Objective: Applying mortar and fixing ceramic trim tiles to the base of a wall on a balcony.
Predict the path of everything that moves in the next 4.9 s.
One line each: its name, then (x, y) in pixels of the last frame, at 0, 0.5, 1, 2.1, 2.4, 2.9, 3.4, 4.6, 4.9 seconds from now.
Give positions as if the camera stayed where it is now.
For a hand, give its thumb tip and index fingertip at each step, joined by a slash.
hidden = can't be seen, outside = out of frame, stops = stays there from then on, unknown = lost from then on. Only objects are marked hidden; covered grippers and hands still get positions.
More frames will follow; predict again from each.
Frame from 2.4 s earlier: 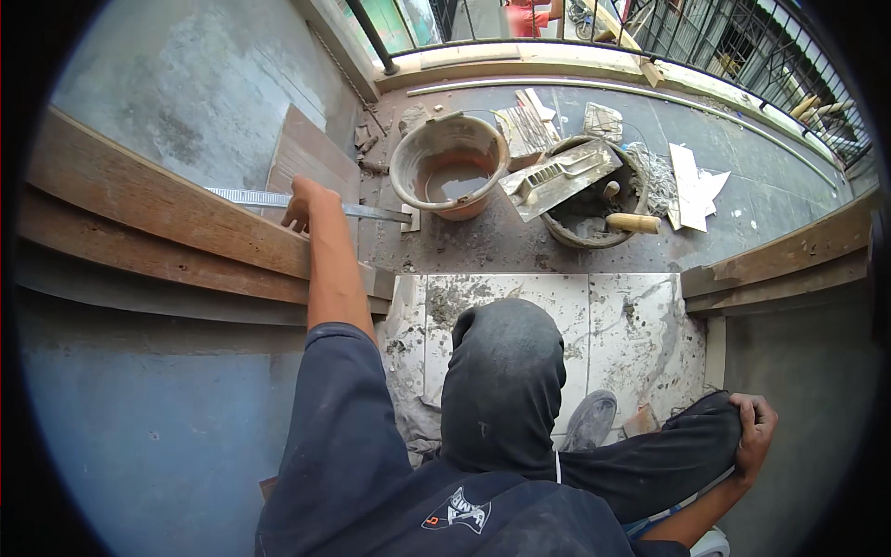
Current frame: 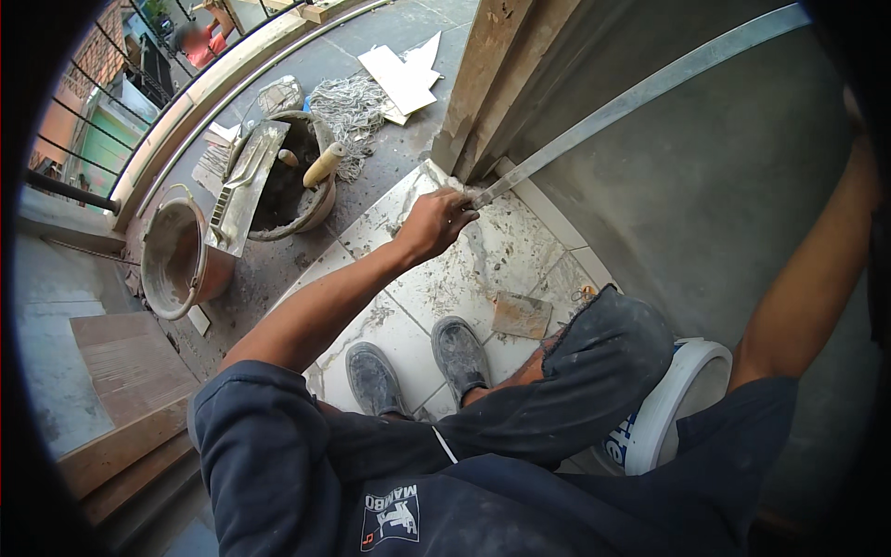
long metal straightedge bar: (647, 91) (629, 92) (633, 56) (552, 77) (553, 82) (546, 82) outside outside outside
left hand: (477, 216)/(473, 204) (452, 206)/(442, 201) (285, 175)/(289, 173) (540, 99)/(516, 91) (536, 94)/(512, 91) (530, 92)/(509, 79) (518, 101)/(514, 78) unknown

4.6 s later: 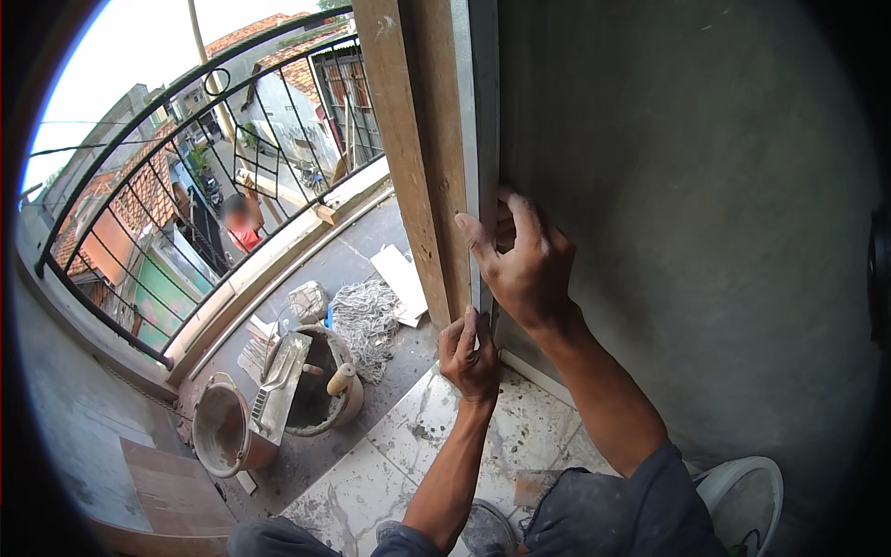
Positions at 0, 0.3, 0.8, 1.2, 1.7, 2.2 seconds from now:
long metal straightedge bar: (480, 153) (480, 158) (486, 155) (483, 166) (477, 296) (491, 321)
right hand: (470, 214)/(496, 196) (470, 213)/(496, 196) (470, 208)/(496, 192) (467, 204)/(499, 196) (465, 201)/(497, 202) (469, 193)/(495, 200)

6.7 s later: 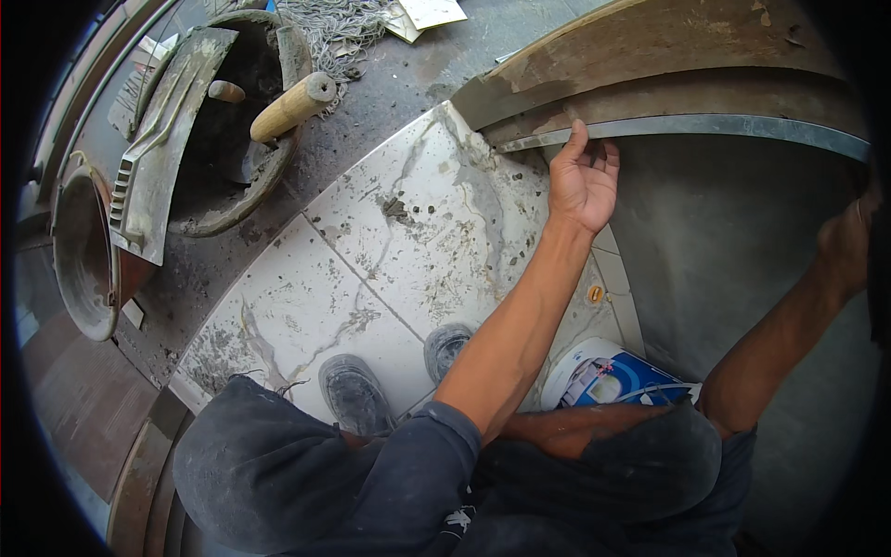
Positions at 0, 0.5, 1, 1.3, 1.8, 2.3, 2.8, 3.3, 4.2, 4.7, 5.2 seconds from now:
long metal straightedge bar: (710, 125) (717, 115) (717, 122) (713, 122) (712, 121) (724, 115) (740, 157) (654, 202) (680, 195) (658, 182) (665, 168)
left hand: (576, 118)/(579, 119) (569, 117)/(573, 115) (570, 120)/(581, 120) (563, 121)/(573, 119) (560, 121)/(570, 118) (542, 135)/(554, 140) (587, 103)/(568, 67) (656, 99)/(661, 74) (652, 105)/(677, 91) (654, 93)/(681, 64) (642, 100)/outside

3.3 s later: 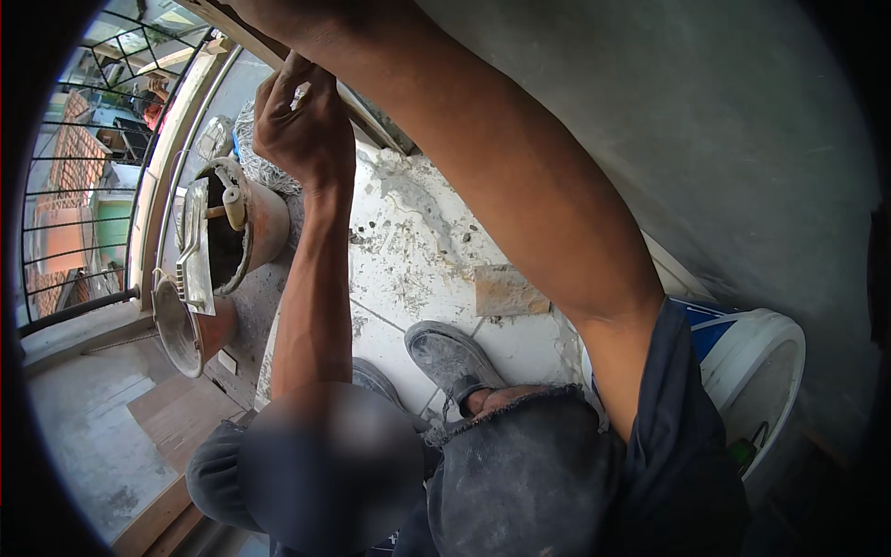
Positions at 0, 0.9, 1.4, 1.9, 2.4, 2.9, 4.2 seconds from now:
long metal straightedge bar: (379, 123) (367, 100) (372, 105) (360, 93) (362, 95) (359, 96) outside
pointed trowel with pale wooden handle: (235, 212) (235, 212) (235, 212) (235, 212) (235, 212) (235, 212) (232, 236)
left hand: (325, 60)/(307, 47) (337, 61)/(320, 42) (336, 51)/(294, 34) (353, 57)/(192, 61) (338, 44)/(204, 35) (346, 32)/outside (377, 13)/outside
right hand: outside outside outside outside outside outside (240, 220)/(245, 214)

